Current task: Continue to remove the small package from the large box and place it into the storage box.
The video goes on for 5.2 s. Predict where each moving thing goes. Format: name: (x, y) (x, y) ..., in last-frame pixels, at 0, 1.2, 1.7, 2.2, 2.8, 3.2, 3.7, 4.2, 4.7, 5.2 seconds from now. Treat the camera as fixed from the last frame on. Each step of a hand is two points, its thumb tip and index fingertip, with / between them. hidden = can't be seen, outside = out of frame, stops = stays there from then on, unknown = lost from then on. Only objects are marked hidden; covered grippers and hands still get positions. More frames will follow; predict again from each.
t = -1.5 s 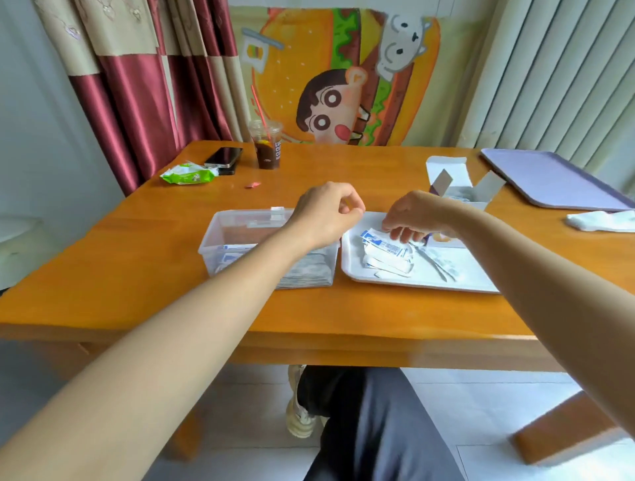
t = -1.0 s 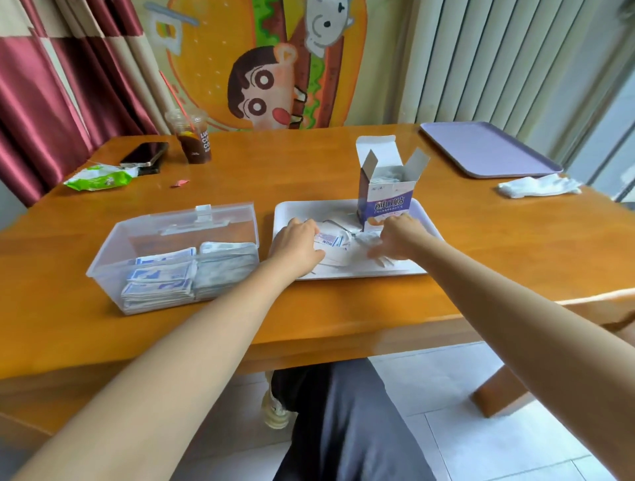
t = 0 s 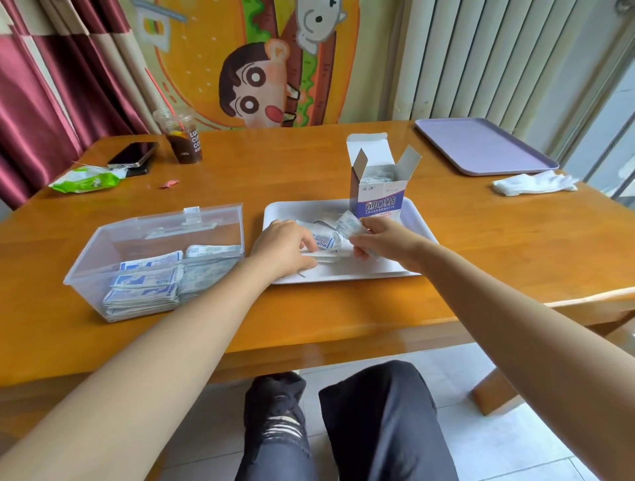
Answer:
bunch of pale bandage packets: (352, 228) (329, 236) (337, 249) (337, 254) (341, 257) (321, 212) (195, 230) (222, 252) (213, 254) (213, 254)
left hand: (316, 260)/(316, 248) (319, 237)/(318, 234) (340, 248)/(333, 253) (333, 260)/(333, 252) (333, 263)/(335, 261) (306, 218)/(313, 220) (183, 218)/(188, 226) (205, 248)/(213, 251) (206, 219)/(207, 230) (302, 250)/(305, 228)
right hand: (352, 241)/(353, 243) (343, 231)/(339, 231) (345, 249)/(345, 245) (351, 264)/(343, 245) (359, 257)/(350, 252) (339, 210)/(336, 219) (217, 222)/(206, 216) (226, 236)/(221, 234) (239, 214)/(238, 217) (325, 267)/(329, 255)

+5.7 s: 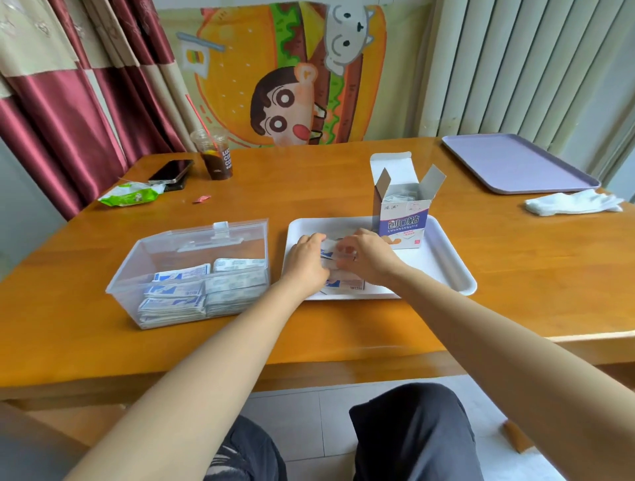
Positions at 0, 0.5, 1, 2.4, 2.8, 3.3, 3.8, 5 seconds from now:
bunch of blue and white bandage packets: (332, 253) (343, 249) (345, 240) (346, 235) (354, 245) (359, 236) (385, 232) (387, 236)
left hand: (323, 267)/(321, 232) (324, 260)/(323, 239) (316, 258)/(328, 255) (353, 252)/(352, 242) (340, 253)/(341, 245) (361, 259)/(367, 249) (381, 247)/(384, 247) (335, 263)/(346, 259)
right hand: (335, 261)/(337, 258) (352, 253)/(358, 252) (353, 234)/(353, 246) (357, 245)/(355, 251) (383, 257)/(382, 256) (367, 243)/(364, 243) (395, 239)/(392, 240) (396, 247)/(397, 254)

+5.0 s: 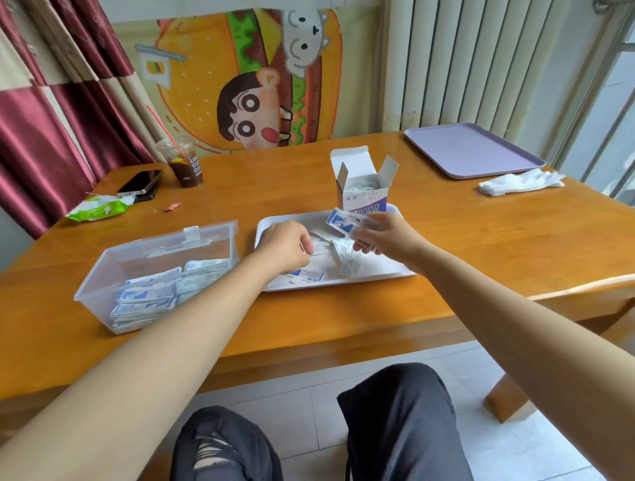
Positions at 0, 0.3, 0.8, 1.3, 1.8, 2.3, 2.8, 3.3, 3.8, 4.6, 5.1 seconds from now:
bunch of blue and white bandage packets: (347, 224) (322, 241) (315, 257) (311, 264) (311, 267) (312, 267) (267, 218) (152, 269) (146, 290) stops
left hand: (302, 255)/(311, 249) (296, 279)/(291, 261) (301, 273)/(293, 262) (302, 268)/(301, 260) (297, 269)/(300, 262) (298, 262)/(301, 271) (240, 208)/(253, 219) (92, 263)/(94, 257) (93, 280)/(92, 267) (304, 257)/(307, 255) (319, 273)/(306, 263)
right hand: (356, 234)/(359, 241) (326, 251)/(330, 256) (323, 264)/(328, 262) (315, 268)/(311, 242) (313, 264)/(313, 258) (320, 258)/(320, 264) (278, 211)/(271, 205) (161, 260)/(164, 262) (151, 293)/(160, 299) (360, 254)/(353, 252) (335, 259)/(352, 231)

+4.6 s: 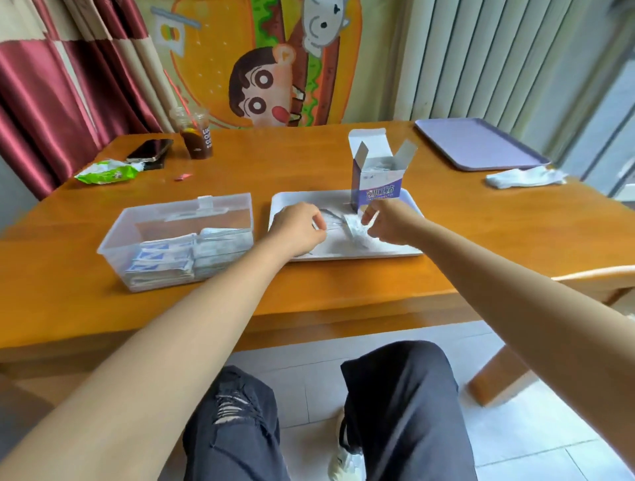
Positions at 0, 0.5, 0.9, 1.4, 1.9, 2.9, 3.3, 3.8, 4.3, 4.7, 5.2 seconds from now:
bunch of pale bandage packets: (358, 230) (358, 230) (358, 230) (351, 219) (359, 209) (327, 243) (327, 245) (332, 240) (328, 207) (256, 189) (223, 244)
left hand: (322, 229)/(324, 229) (333, 247)/(319, 238) (329, 247)/(317, 237) (314, 243)/(314, 237) (318, 224)/(324, 215) (302, 211)/(315, 217) (322, 250)/(313, 235) (320, 239)/(318, 232) (314, 209)/(320, 207) (241, 177)/(246, 189) (218, 248)/(220, 244)
right hand: (374, 232)/(367, 229) (348, 235)/(365, 211) (340, 244)/(364, 208) (346, 245)/(358, 228) (365, 233)/(370, 226) (338, 249)/(336, 242) (335, 252)/(335, 241) (340, 246)/(341, 234) (335, 214)/(338, 215) (265, 185)/(263, 193) (237, 205)/(234, 212)

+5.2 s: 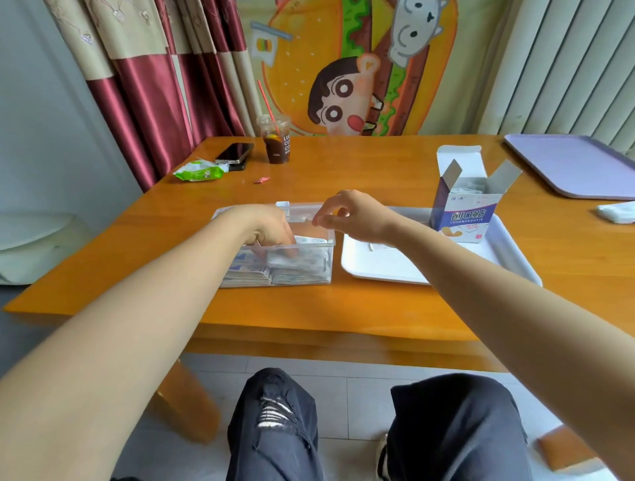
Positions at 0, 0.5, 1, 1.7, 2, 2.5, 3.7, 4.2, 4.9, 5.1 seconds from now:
bunch of blue and white bandage strips: (395, 239) (395, 239) (415, 228) (396, 236) (404, 238) (406, 241) (412, 238) (399, 215) (388, 214) (385, 213)
left hand: (295, 257)/(296, 253) (316, 189)/(322, 194) (397, 240)/(399, 216) (397, 243)/(390, 214) (406, 251)/(396, 229) (400, 242)/(393, 241) (394, 236)/(392, 238) (394, 232)/(399, 230) (385, 234)/(391, 228) (384, 230)/(387, 222)
right hand: (318, 217)/(313, 223) (360, 204)/(353, 209) (451, 231)/(442, 224) (404, 236)/(407, 231) (403, 253)/(400, 228) (407, 251)/(407, 238) (422, 241)/(422, 242) (416, 252)/(414, 233) (413, 261)/(416, 247) (419, 258)/(424, 253)

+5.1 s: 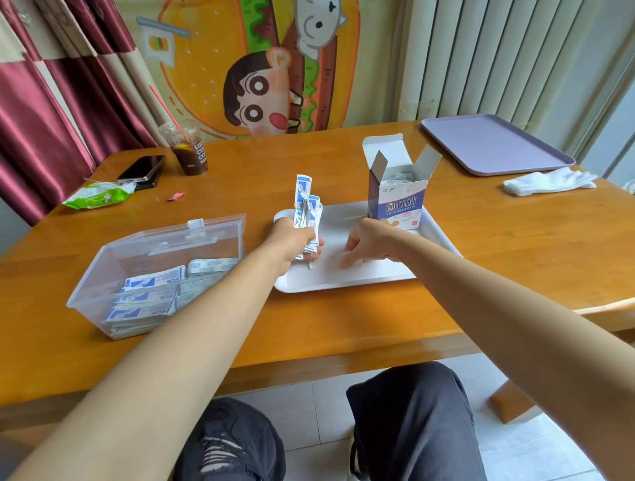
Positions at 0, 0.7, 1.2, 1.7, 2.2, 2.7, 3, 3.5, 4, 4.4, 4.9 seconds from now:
bunch of blue and white bandage strips: (307, 218) (320, 227) (335, 225) (333, 226) (317, 223) (318, 223) (335, 226) (340, 228) (348, 228) (347, 230) (322, 229)
left hand: (305, 238)/(309, 228) (327, 231)/(336, 226) (340, 237)/(343, 228) (338, 244)/(333, 232) (332, 239)/(326, 233) (333, 240)/(327, 230) (349, 238)/(349, 229) (341, 234)/(343, 228) (348, 242)/(347, 237) (348, 245)/(348, 239) (322, 243)/(322, 238)
right hand: (343, 262)/(349, 255) (337, 223)/(333, 219) (341, 221)/(337, 224) (353, 218)/(351, 222) (366, 220)/(367, 229) (371, 227)/(374, 236) (343, 222)/(341, 225) (350, 223)/(349, 226) (353, 226)/(352, 229) (352, 228)/(353, 231) (364, 237)/(366, 235)

